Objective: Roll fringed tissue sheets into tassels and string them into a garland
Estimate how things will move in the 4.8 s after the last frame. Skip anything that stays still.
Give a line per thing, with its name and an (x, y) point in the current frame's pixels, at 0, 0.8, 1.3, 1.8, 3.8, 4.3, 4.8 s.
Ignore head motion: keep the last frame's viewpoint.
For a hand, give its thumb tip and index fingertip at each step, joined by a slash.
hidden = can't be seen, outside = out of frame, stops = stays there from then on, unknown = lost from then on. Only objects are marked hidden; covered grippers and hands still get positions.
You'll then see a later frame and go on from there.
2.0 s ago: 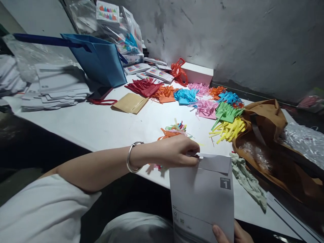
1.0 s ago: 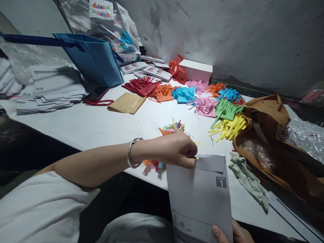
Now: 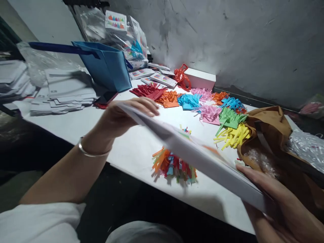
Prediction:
white printed tassel garland box: (195, 154) (130, 137) (131, 136) (137, 143) (211, 197) (175, 201) (186, 201)
multicolored bundle of fringed tissue: (175, 161) (179, 162) (187, 159) (182, 173) hidden hidden (192, 195)
left hand: (141, 121)/(151, 119) (144, 135)/(147, 126) (151, 147)/(161, 135) (155, 161)/(168, 140) (163, 216)/(174, 187) (162, 197)/(163, 169) (160, 197)/(170, 188)
right hand: (241, 197)/(243, 174) (194, 167)/(192, 153) (191, 159)/(187, 144) (182, 180)/(171, 169) (199, 221)/(201, 205) (183, 217)/(194, 197) (206, 217)/(212, 204)

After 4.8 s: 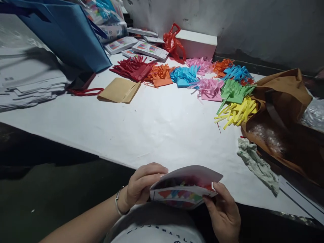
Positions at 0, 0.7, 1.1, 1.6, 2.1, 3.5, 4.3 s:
white printed tassel garland box: (183, 189) (190, 194) (191, 198) (192, 197) (190, 194) (189, 193) (183, 195)
left hand: (152, 190)/(162, 181) (164, 177)/(171, 177) (178, 188)/(185, 189) (180, 191)/(187, 194) (181, 191)/(193, 181) (181, 190)/(193, 184) (192, 201)/(188, 159)
right hand: (206, 198)/(212, 187) (215, 208)/(218, 206) (206, 199)/(204, 194) (204, 199)/(203, 197) (211, 195)/(201, 187) (211, 195)/(198, 183) (200, 197)/(182, 185)

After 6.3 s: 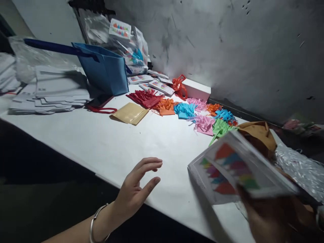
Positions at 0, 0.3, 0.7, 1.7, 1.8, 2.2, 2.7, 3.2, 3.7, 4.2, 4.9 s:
white printed tassel garland box: (235, 170) (221, 166) (127, 242) (82, 192) (79, 189) (97, 198) (125, 223) (151, 221) (157, 225) (160, 222) (161, 228)
tan glossy backing sheet: (130, 113) (130, 113) (130, 113) (130, 115) (132, 116) (139, 147) (184, 199) (195, 202) (191, 213) (192, 217) (190, 217)
left hand: (157, 176)/(163, 167) (156, 165)/(162, 153) (129, 187)/(140, 187) unknown
right hand: (235, 192)/(240, 180) (226, 191)/(229, 189) (176, 231)/(178, 195) (123, 126)/(126, 121) (129, 125)/(132, 121) (147, 167)/(138, 157) (198, 176)/(204, 155) (210, 195)/(218, 175) (192, 193)/(189, 186) (192, 192)/(188, 191) (199, 192)/(194, 191)

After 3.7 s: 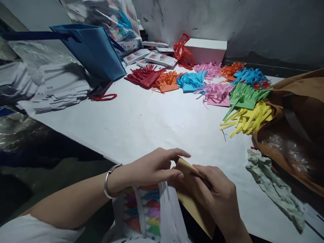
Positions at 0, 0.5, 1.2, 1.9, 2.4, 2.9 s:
white printed tassel garland box: (147, 213) (153, 207) (152, 214) (129, 183) (154, 208) (158, 212)
tan glossy backing sheet: (195, 196) (196, 199) (193, 200) (168, 144) (162, 152) (162, 152)
left hand: (182, 171)/(191, 163) (180, 170)/(184, 174) (182, 174)/(184, 179) (146, 132)/(145, 118) (158, 187)/(165, 171) (170, 186)/(177, 183)
right hand: (195, 176)/(190, 168) (195, 174)/(190, 173) (203, 176)/(195, 176) (207, 185)/(211, 187) (188, 189)/(200, 174) (197, 199)/(196, 204)

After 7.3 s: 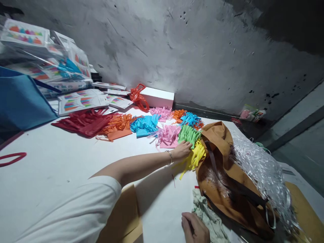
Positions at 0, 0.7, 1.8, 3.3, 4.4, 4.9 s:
stack of yellow fringed tissue: (195, 155) (195, 133) (160, 217) (158, 228) (157, 230) (158, 233)
left hand: (191, 154)/(192, 149) (196, 126)/(195, 125) (166, 186)/(160, 189) (158, 203)/(159, 201) (157, 203)/(159, 202) (160, 204)/(161, 203)

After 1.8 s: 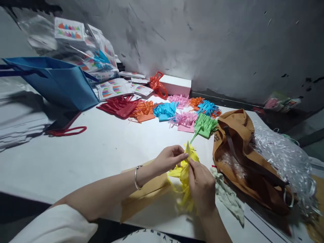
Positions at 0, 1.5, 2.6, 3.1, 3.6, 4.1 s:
stack of yellow fringed tissue: (186, 175) (184, 184) (184, 185) (185, 187) stops
left hand: (191, 155)/(185, 158) (183, 168)/(183, 168) (182, 168)/(184, 168) (185, 169)/(185, 169) (184, 168)/(185, 169) (182, 171)/(183, 172)
right hand: (191, 165)/(187, 159) (190, 169)/(189, 172) (187, 169)/(186, 173) (187, 169)/(188, 174) (186, 171)/(185, 171) (189, 169)/(186, 161)

